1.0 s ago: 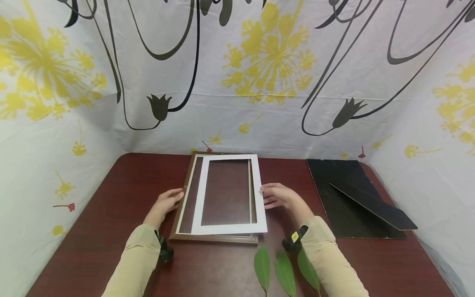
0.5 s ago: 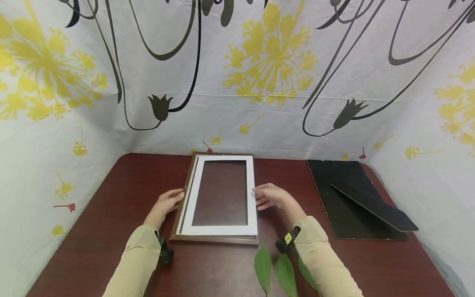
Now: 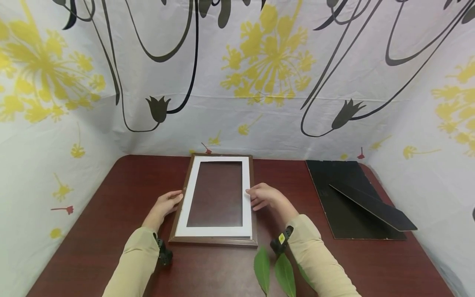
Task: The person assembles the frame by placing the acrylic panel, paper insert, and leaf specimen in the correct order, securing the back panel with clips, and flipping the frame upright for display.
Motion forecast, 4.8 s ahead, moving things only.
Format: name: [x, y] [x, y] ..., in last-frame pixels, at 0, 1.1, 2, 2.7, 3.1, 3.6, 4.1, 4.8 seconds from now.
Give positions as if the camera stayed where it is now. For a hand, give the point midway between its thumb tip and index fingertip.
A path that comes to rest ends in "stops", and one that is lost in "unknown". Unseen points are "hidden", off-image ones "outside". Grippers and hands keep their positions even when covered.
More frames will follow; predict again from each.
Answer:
green leaf: [262, 270] [262, 270] [262, 270] [262, 270] [262, 270] [262, 270] [262, 267] [256, 251]
right hand: [252, 192] [268, 196] [269, 225] [266, 242] [266, 248] [267, 255] [268, 254] [263, 238]

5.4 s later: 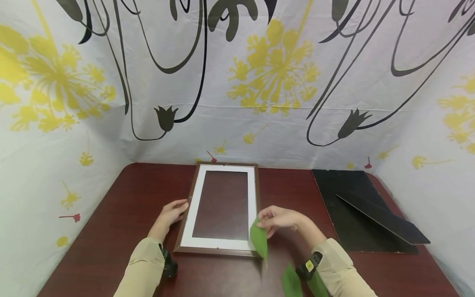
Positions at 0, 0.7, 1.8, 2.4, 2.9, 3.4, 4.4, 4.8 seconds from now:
green leaf: [259, 238] [249, 214] [224, 190] [214, 185] stops
right hand: [261, 229] [252, 206] [229, 184] [220, 178] [219, 178] [222, 174] [243, 184] [251, 187]

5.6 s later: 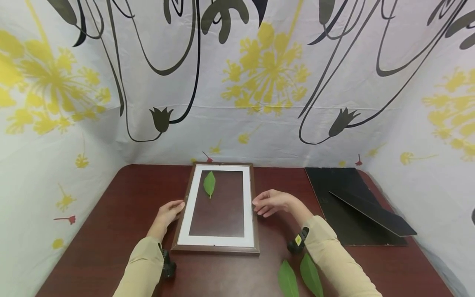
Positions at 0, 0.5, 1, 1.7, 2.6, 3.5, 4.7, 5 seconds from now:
green leaf: [288, 281] [288, 281] [288, 281] [288, 281] [288, 280] [281, 269] [268, 236] [261, 228]
right hand: [259, 204] [268, 224] [276, 246] [282, 263] [284, 268] [277, 254] [266, 220] [260, 213]

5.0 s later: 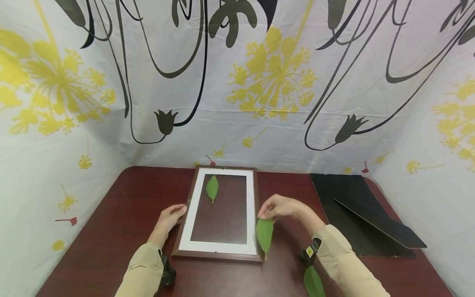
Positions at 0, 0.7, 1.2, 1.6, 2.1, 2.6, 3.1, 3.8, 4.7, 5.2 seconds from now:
green leaf: [264, 234] [252, 213] [247, 208] [244, 203] [237, 196] [235, 192] [235, 190] stops
right hand: [264, 219] [254, 200] [249, 194] [245, 189] [239, 183] [238, 179] [238, 178] [239, 169] [260, 176] [278, 190]

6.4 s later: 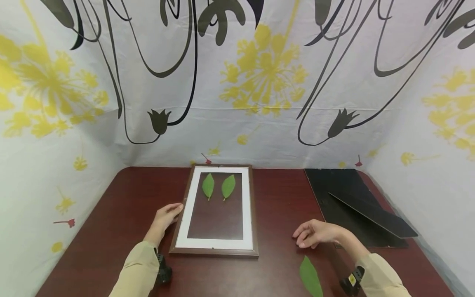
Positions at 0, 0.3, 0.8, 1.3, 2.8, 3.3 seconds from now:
green leaf: [311, 277] [311, 279] [305, 270] [286, 242] [220, 208] [217, 209]
right hand: [302, 241] [308, 255] [306, 253] [287, 226] [223, 194] [223, 193]

